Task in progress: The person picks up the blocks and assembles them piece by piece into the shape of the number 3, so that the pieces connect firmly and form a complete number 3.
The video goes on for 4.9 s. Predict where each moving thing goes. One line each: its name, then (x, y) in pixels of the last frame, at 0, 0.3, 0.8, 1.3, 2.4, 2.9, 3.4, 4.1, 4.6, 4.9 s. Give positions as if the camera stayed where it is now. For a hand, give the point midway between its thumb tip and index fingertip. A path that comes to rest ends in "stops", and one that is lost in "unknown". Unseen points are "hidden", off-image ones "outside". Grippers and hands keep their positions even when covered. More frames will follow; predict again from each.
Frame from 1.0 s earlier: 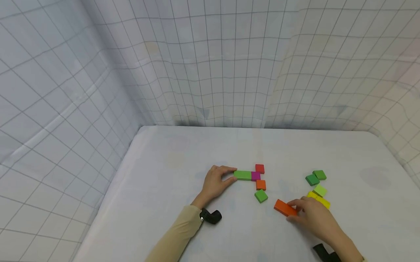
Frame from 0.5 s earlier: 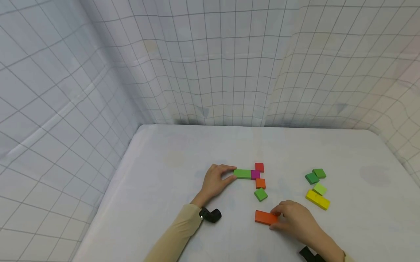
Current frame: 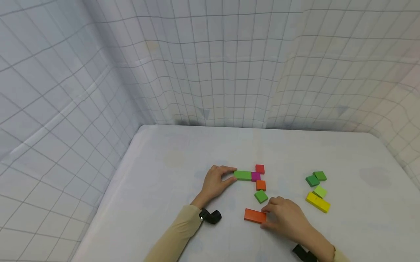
long orange block: (255, 216) (253, 214) (244, 207) (243, 203) (245, 199) stops
right hand: (255, 221) (252, 219) (245, 209) (243, 205) (245, 202) stops

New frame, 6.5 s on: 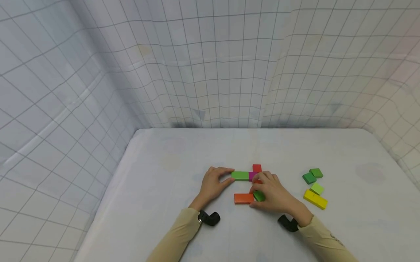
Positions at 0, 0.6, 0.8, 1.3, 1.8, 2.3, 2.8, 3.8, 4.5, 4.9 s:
dark green square block: (309, 178) (309, 178) (309, 178) (307, 178) (307, 178) (307, 177) (303, 179) (280, 191) (273, 214) (256, 228)
right hand: (244, 200) (276, 181) (293, 178) (300, 179) (302, 180) (301, 180) (296, 181) (272, 194) (266, 217) (249, 230)

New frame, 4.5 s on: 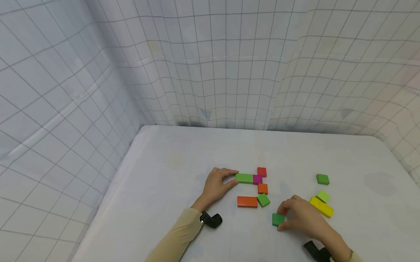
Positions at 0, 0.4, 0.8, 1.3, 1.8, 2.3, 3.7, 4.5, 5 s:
dark green square block: (278, 220) (260, 233) (246, 229) (235, 223) (230, 216) (227, 206) (230, 200) stops
right hand: (270, 222) (252, 234) (240, 232) (229, 225) (223, 219) (221, 209) (225, 204) stops

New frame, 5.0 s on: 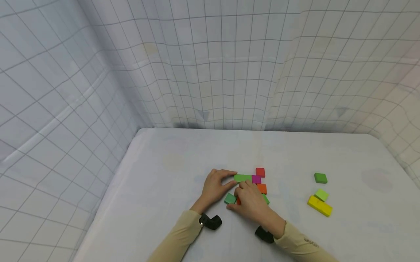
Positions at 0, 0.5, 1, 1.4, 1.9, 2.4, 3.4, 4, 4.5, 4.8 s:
green square block: (321, 178) (321, 178) (321, 178) (321, 178) (318, 176) (315, 174) (266, 161) (260, 162) stops
right hand: (225, 203) (225, 204) (226, 205) (239, 192) (304, 169) (304, 173) (261, 160) (255, 161) stops

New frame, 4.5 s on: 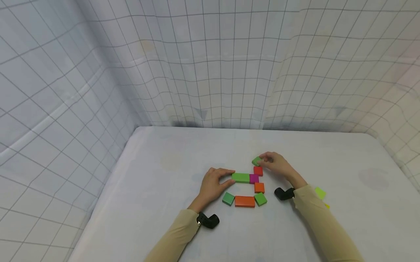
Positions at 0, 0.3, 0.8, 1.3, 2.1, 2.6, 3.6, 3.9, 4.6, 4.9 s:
long yellow block: (327, 206) (327, 206) (327, 206) (327, 206) (327, 206) (327, 206) (312, 198) (304, 192) (296, 181) (287, 168)
right hand: (252, 161) (252, 161) (252, 161) (252, 161) (306, 180) (309, 194) (300, 196) (294, 193) (289, 183) (280, 169)

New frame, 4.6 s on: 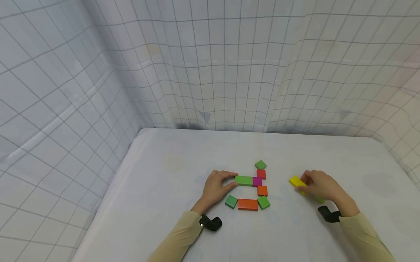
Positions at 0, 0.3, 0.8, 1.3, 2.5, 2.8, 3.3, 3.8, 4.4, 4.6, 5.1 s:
long yellow block: (299, 185) (290, 171) (278, 160) (272, 156) (249, 158) stops
right hand: (292, 187) (284, 173) (272, 161) (268, 157) (245, 157) (245, 157) (246, 158) (246, 158) (246, 158) (246, 158) (268, 162)

